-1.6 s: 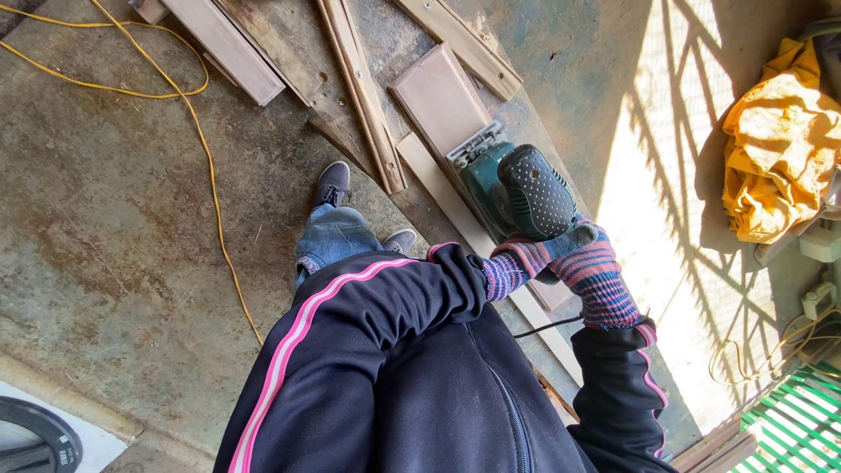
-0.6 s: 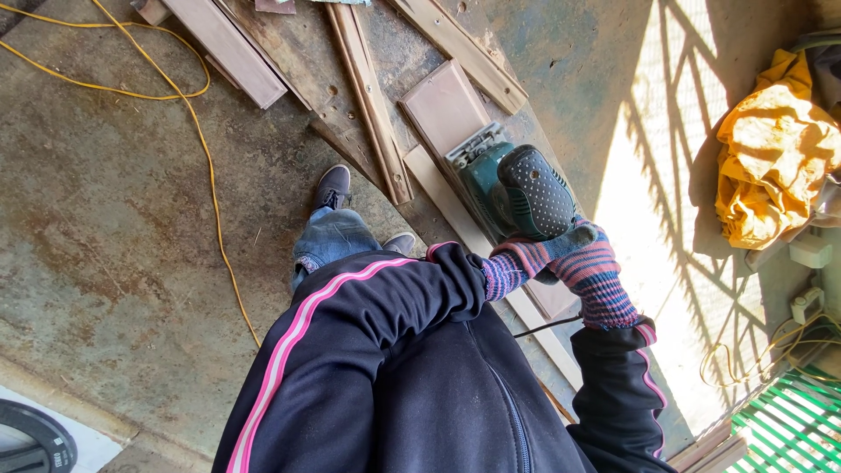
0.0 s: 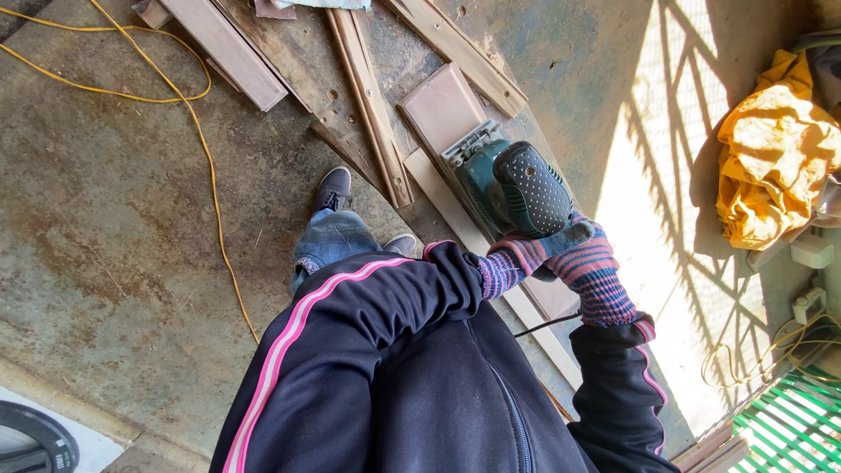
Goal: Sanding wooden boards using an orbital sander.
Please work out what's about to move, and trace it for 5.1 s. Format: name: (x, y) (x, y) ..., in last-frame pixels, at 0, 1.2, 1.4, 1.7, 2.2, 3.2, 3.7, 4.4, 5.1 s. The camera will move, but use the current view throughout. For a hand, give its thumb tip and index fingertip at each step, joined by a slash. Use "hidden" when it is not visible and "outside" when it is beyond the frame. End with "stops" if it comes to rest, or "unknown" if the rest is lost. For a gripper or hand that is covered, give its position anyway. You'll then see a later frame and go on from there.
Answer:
teal orbital sander: (511, 189) (512, 181) (511, 181) (508, 179) (505, 175) (499, 165) (499, 161) (485, 137) (465, 37)
left hand: (559, 253)/(568, 234) (554, 247)/(568, 230) (556, 248)/(567, 227) (570, 229)/(572, 220) (569, 220)/(570, 211) (562, 209)/(561, 200) (559, 216)/(566, 200) (545, 178)/(551, 169) (542, 135)/(550, 127)
right hand: (540, 245)/(554, 228) (537, 240)/(550, 219) (536, 240)/(552, 220) (537, 238)/(549, 215) (537, 233)/(546, 208) (530, 225)/(543, 194) (529, 223)/(543, 191) (512, 200)/(527, 167) (499, 125)/(537, 83)

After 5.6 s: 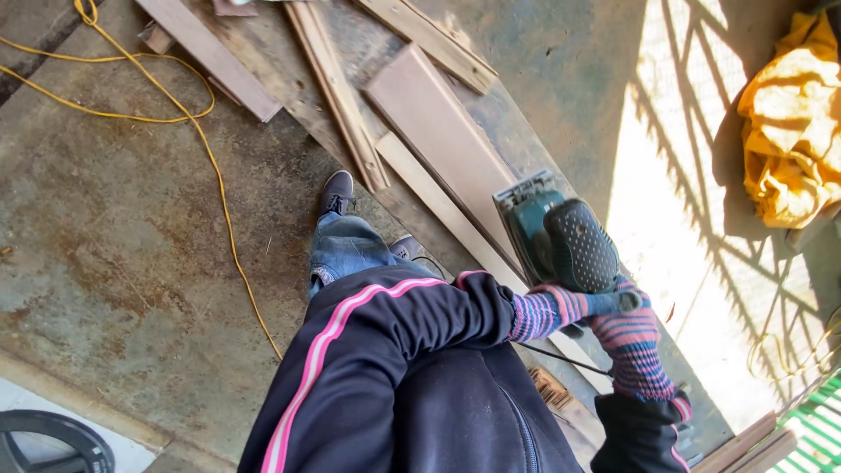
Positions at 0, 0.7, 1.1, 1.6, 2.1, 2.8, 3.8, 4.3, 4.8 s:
teal orbital sander: (559, 239) (558, 285) (547, 281) (543, 269) (546, 256) (548, 232) (531, 187) (519, 168) (509, 150)
left hand: (510, 227)/(521, 223) (617, 324)/(612, 323) (618, 329)/(612, 334) (608, 314)/(610, 320) (610, 298)/(614, 307) (555, 258)/(566, 246) (596, 244)/(603, 217) (566, 224)/(579, 203) (558, 211)/(586, 182)
right hand: (592, 291)/(596, 283) (580, 342)/(596, 330) (572, 342)/(588, 326) (566, 331)/(584, 314) (569, 318)/(583, 298) (573, 292)/(583, 272) (562, 247)/(579, 216) (554, 232)/(565, 207) (548, 205)/(555, 180)

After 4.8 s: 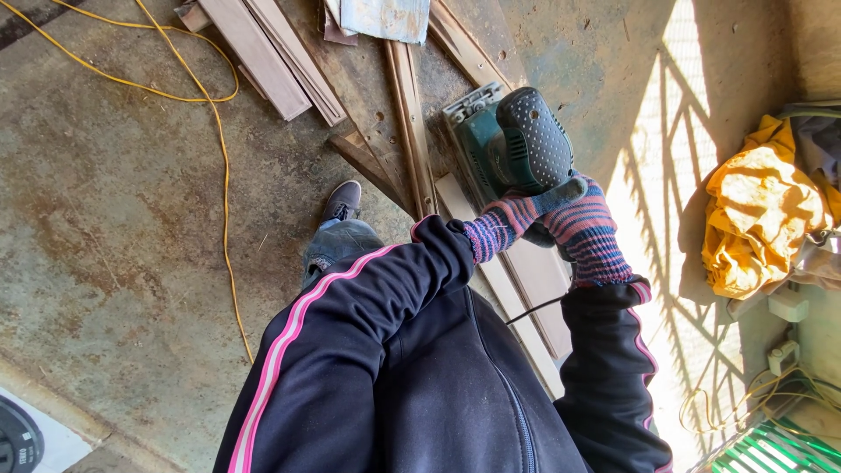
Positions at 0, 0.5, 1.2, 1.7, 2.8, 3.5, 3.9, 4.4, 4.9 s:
teal orbital sander: (511, 145) (504, 126) (596, 290) (522, 455) (528, 461) (522, 425) (509, 368) (506, 345) (501, 332)
wide pinkish-brown wooden board: (536, 268) (536, 268) (536, 268) (515, 227) (483, 235) (474, 189) stops
left hand: (544, 210)/(573, 187) (540, 194)/(559, 162) (545, 370)/(546, 337) (511, 214)/(518, 202) (452, 229)/(459, 209) (450, 234)/(432, 225) (511, 431)/(477, 422) (542, 417)/(528, 416) (542, 404)/(531, 401)
right hand: (537, 200)/(547, 180) (529, 179)/(543, 158) (578, 339)/(598, 309) outside/(483, 462) (487, 472)/(505, 453) (485, 447)/(495, 432) (493, 417)/(512, 411) (510, 405)/(518, 398) (508, 396)/(521, 393)

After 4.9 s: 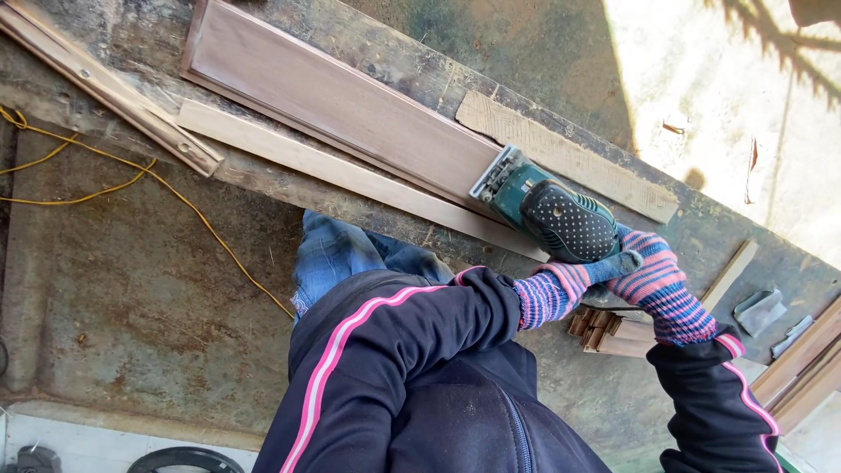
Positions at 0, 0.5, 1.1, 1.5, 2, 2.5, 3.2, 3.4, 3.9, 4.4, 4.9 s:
teal orbital sander: (549, 210) (531, 201) (521, 181) (516, 169) (507, 158) (497, 144) (475, 138) (466, 131) (452, 124) (369, 112) (345, 112)
left hand: (634, 266)/(631, 261) (613, 249)/(621, 248) (605, 224)/(614, 229) (603, 209)/(610, 215) (594, 194)/(602, 197) (583, 180)/(594, 186) (561, 168)/(576, 170) (552, 162)/(571, 168) (536, 153)/(556, 163) (404, 183)/(432, 162) (339, 165)/(380, 157)
right hand: (602, 270)/(617, 258) (587, 261)/(600, 242) (573, 241)/(591, 217) (569, 230)/(588, 203) (557, 218)/(570, 190) (545, 203)/(558, 179) (518, 192)/(528, 163) (517, 187)/(526, 157) (502, 182)/(508, 146) (420, 171)/(433, 155) (383, 150)/(402, 146)

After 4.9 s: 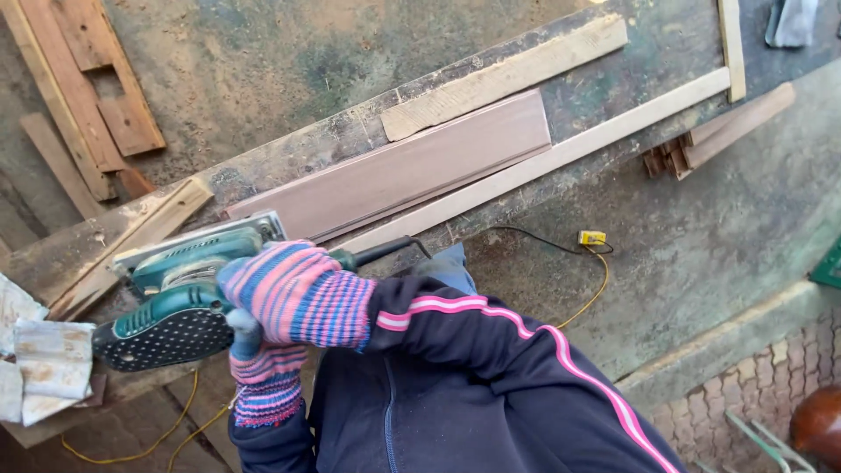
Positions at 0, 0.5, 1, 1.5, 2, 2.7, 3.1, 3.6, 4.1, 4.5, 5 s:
teal orbital sander: (197, 292) (431, 199) (469, 178) (448, 174) (445, 173) (428, 165) (417, 172) (402, 187) (387, 190) (381, 190) (363, 188)
left hand: (235, 323)/(276, 273) (522, 212)/(543, 195) (544, 167)/(569, 140) (510, 170)/(537, 149) (516, 151)/(544, 135) (510, 131)/(532, 115) (485, 151)/(512, 132) (469, 179)/(494, 151) (454, 174)/(478, 146) (416, 187)/(439, 162) (393, 214)/(417, 188)
right hand: (241, 300)/(256, 280) (501, 221)/(492, 207) (577, 190)/(564, 177) (606, 198)/(593, 183) (612, 199)/(598, 181) (633, 200)/(616, 176) (602, 195)/(587, 169) (497, 196)/(484, 165) (462, 201)/(452, 170) (451, 205)/(438, 173) (422, 203)/(408, 170)

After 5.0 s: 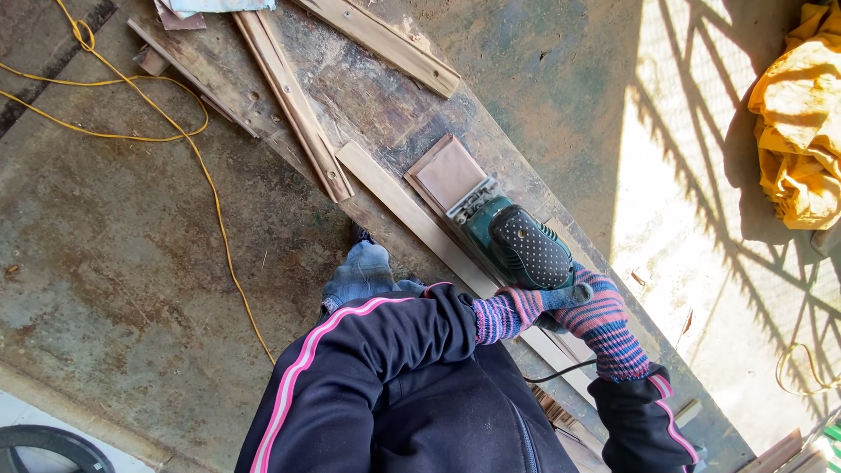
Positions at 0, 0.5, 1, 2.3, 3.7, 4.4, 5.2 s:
teal orbital sander: (514, 240) (508, 225) (501, 212) (456, 120) (589, 305) (580, 292) (568, 279)
left hand: (508, 274)/(517, 278) (578, 286)/(580, 290) (572, 265)/(575, 269) (526, 184)/(545, 186) (667, 354)/(662, 368) (654, 344)/(654, 357) (651, 326)/(648, 339)
right hand: (546, 296)/(557, 272) (537, 290)/(549, 265) (531, 277)/(542, 249) (496, 202)/(518, 156) (632, 368)/(643, 353) (658, 397)/(670, 378) (649, 397)/(660, 374)

